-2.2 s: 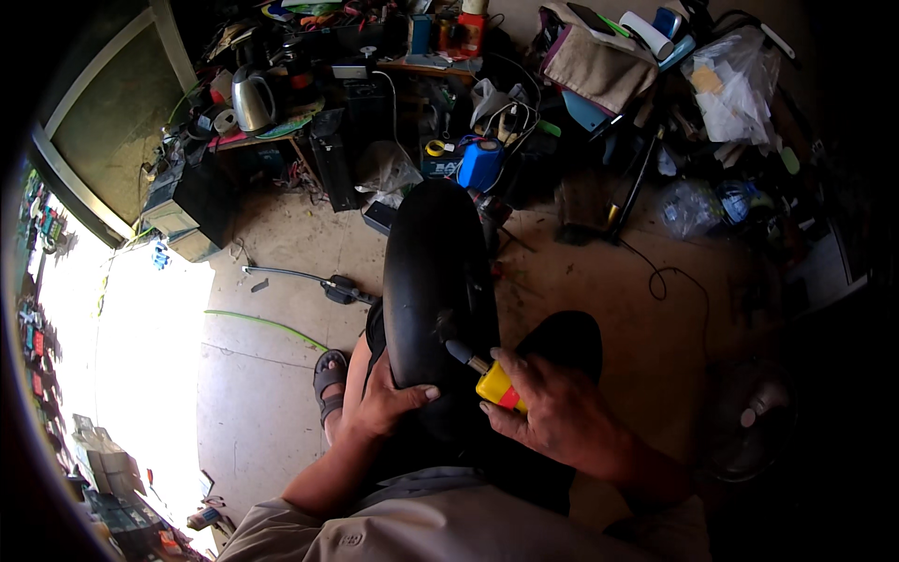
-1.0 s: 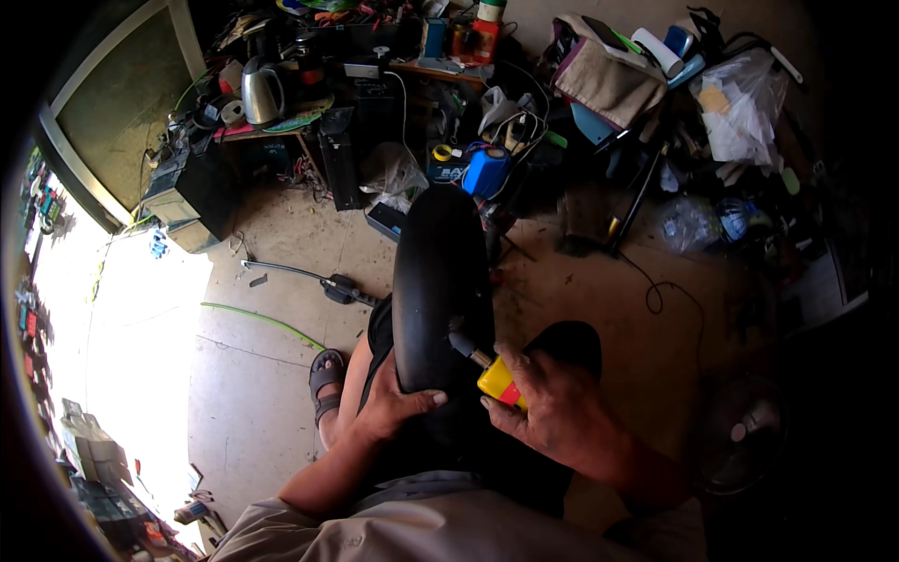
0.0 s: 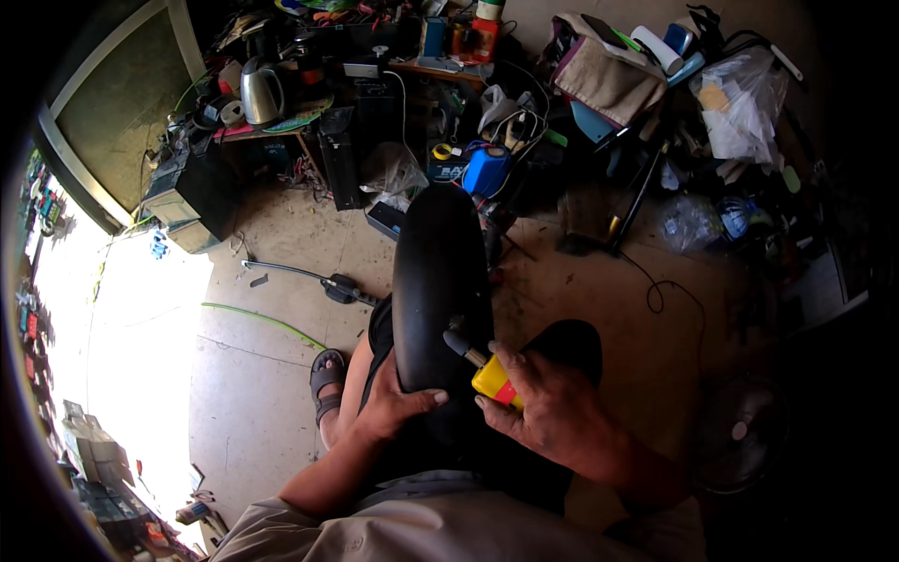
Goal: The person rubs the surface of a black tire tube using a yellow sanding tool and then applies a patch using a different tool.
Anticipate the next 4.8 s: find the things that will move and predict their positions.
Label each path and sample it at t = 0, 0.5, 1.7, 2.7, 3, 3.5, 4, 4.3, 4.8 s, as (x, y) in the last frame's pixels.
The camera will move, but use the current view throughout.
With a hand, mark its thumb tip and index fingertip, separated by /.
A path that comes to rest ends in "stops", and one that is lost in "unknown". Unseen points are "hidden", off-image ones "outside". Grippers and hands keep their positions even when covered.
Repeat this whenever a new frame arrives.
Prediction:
yellow rotary sanding tool: (492, 378) (492, 378) (502, 372) (494, 380) (492, 381) (486, 386) (485, 395) (491, 384) (481, 393)
right hand: (482, 401)/(499, 343) (481, 406)/(498, 348) (487, 404)/(503, 345) (486, 407)/(500, 350) (484, 409)/(497, 349) (480, 411)/(492, 351) (482, 421)/(494, 361) (483, 410)/(499, 351) (474, 419)/(487, 359)

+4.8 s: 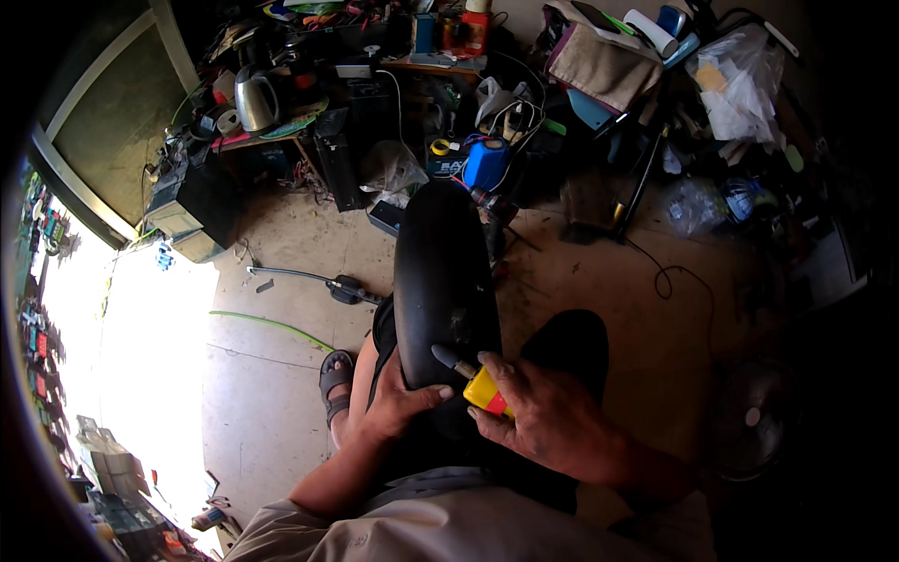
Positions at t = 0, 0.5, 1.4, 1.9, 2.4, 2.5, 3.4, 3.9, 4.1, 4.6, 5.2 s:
yellow rotary sanding tool: (483, 389) (505, 380) (506, 377) (504, 376) (506, 377) (501, 383) (489, 386) (480, 383) (480, 387) (493, 384) (605, 356)
right hand: (477, 416)/(488, 354) (495, 405)/(510, 344) (492, 408)/(509, 345) (495, 405)/(510, 347) (497, 403)/(511, 346) (495, 407)/(508, 348) (483, 413)/(496, 351) (473, 411)/(483, 348) (480, 399)/(491, 338) (481, 409)/(497, 349) (588, 374)/(606, 322)

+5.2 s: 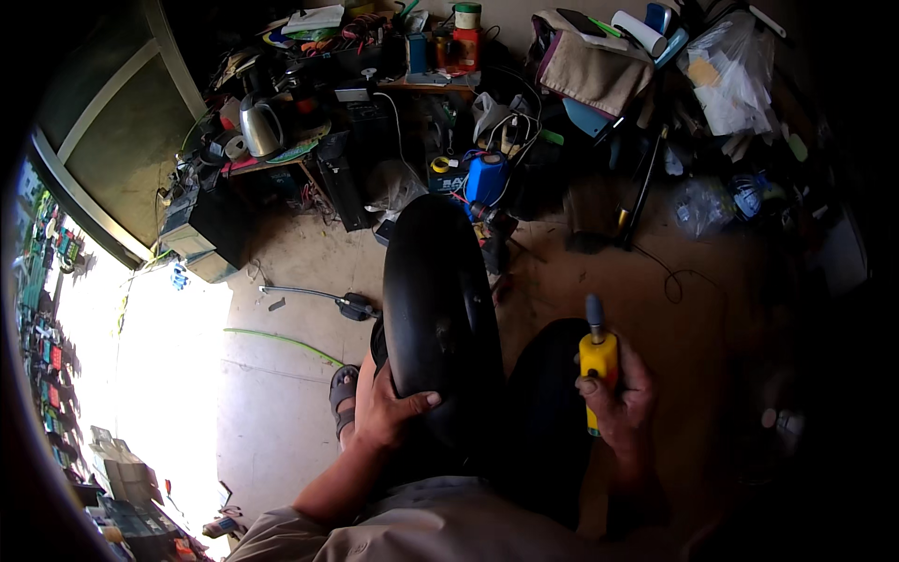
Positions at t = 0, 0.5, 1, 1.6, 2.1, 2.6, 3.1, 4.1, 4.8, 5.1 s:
black tire inner tube: (441, 320) (443, 276) (480, 253) (578, 223) (556, 273) (554, 272) (549, 274) (545, 274) (542, 275) (512, 288)
left hand: (438, 401)/(426, 345) (420, 441)/(415, 343) (446, 490)/(445, 359) (499, 287)/(539, 231) (513, 246)/(548, 264) (516, 250)/(545, 264) (510, 251)/(541, 264) (504, 255)/(534, 269) (495, 254)/(529, 266) (474, 261)/(515, 277)
right hand: (579, 381)/(599, 329) (583, 383)/(588, 385) (617, 349)/(619, 354) (662, 123)/(578, 119) (606, 181)/(558, 190) (600, 185)/(554, 196) (597, 187)/(553, 198) (585, 193)/(546, 208) (584, 192)/(544, 207) (563, 199)/(508, 215)

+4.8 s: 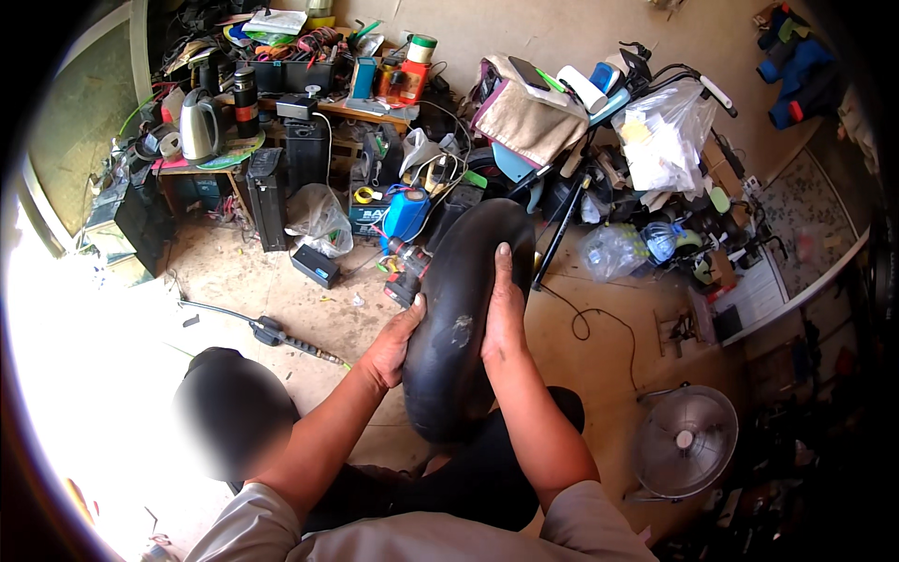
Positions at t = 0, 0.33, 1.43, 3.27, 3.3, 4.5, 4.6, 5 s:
black tire inner tube: (461, 318) (432, 329) (141, 333) (193, 358) (194, 356) (201, 395) (207, 399) (219, 388)
tire inflator with gauge and hose: (267, 330) (267, 330) (267, 330) (323, 331) (330, 336) (325, 376) (332, 376) (341, 371)
left hand: (417, 296)/(448, 307) (397, 302)/(434, 318) (81, 371)/(133, 323) (110, 323)/(164, 316) (116, 308)/(168, 307) (240, 350)/(241, 339) (241, 346)/(243, 338) (257, 347)/(261, 339)
right hand: (507, 245)/(467, 253) (488, 250)/(433, 260) (319, 248)/(320, 251) (276, 274)/(260, 256) (277, 277)/(260, 261) (244, 334)/(246, 322) (247, 338)/(250, 330) (259, 363)/(265, 360)

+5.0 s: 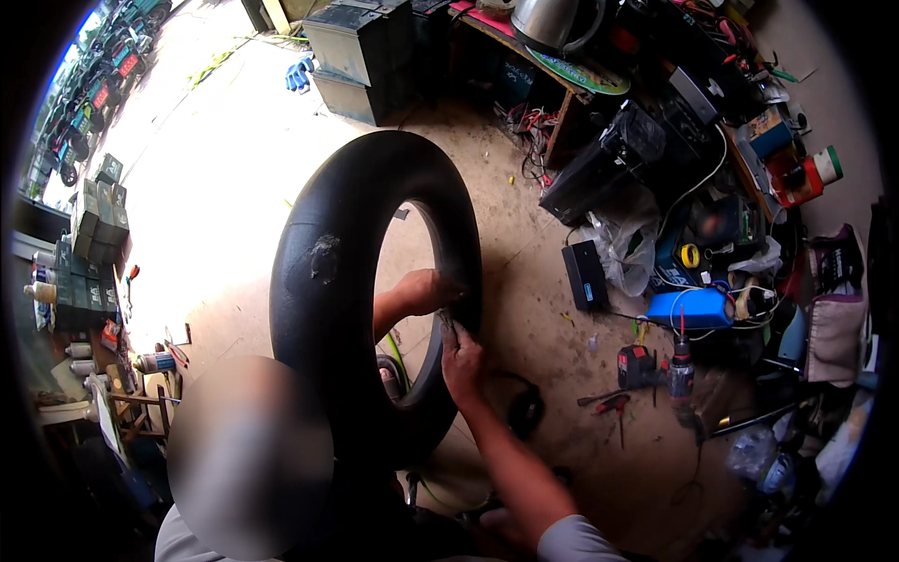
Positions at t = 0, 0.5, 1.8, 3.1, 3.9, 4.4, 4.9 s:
black tire inner tube: (371, 302) (410, 294) (405, 282) (393, 277) (434, 288) (435, 289) (415, 284)
tire inflator with gauge and hose: (524, 410) (537, 412) (524, 416) (513, 458) (535, 409) (545, 401) (538, 399)
left hand: (453, 297)/(464, 289) (473, 307)/(486, 306) (464, 307)/(474, 304) (481, 336)/(475, 300) (485, 333)/(479, 305) stops
right hand: (445, 327)/(452, 321) (482, 324)/(491, 332) (477, 318)/(484, 326) (533, 308)/(542, 307) (500, 452)/(507, 456) (512, 436)/(515, 445) (502, 440)/(506, 449)

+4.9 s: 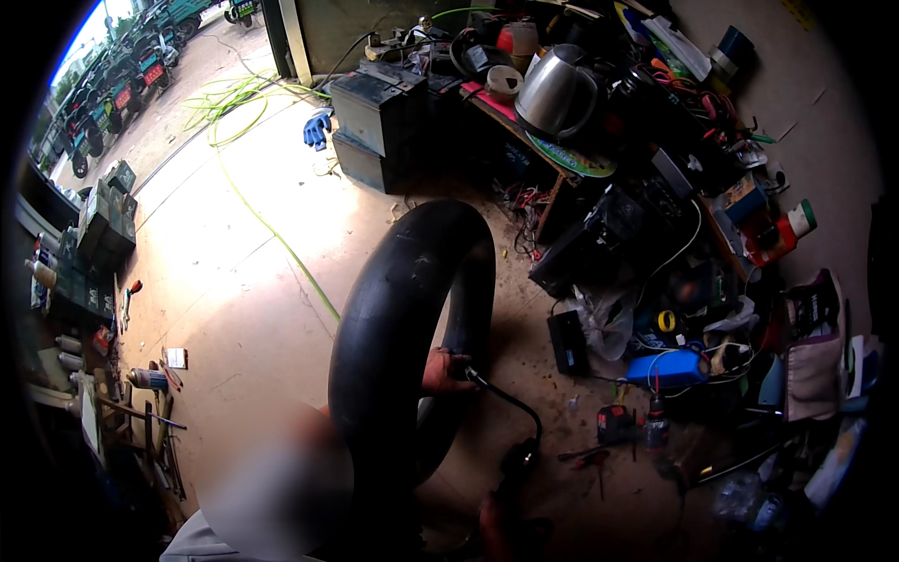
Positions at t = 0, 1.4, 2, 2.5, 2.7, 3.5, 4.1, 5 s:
black tire inner tube: (407, 346) (407, 362) (408, 353) (420, 369) (433, 385) (433, 352) (678, 456) (681, 511)
tire inflator with gauge and hose: (518, 458) (511, 453) (509, 475) (519, 466) (528, 482) (532, 522) stops
left hand: (472, 390)/(465, 363) (318, 316)/(405, 314) (326, 322)/(396, 322) (317, 356)/(405, 341) (355, 361)/(414, 353) (313, 390)/(413, 340) unknown
right hand: (483, 494)/(486, 503) (478, 487)/(476, 498) (463, 380)/(482, 359) (501, 380)/(506, 366) (502, 393)/(508, 375) (530, 381)/(553, 371) (717, 444)/(688, 426) (714, 521)/(705, 507)

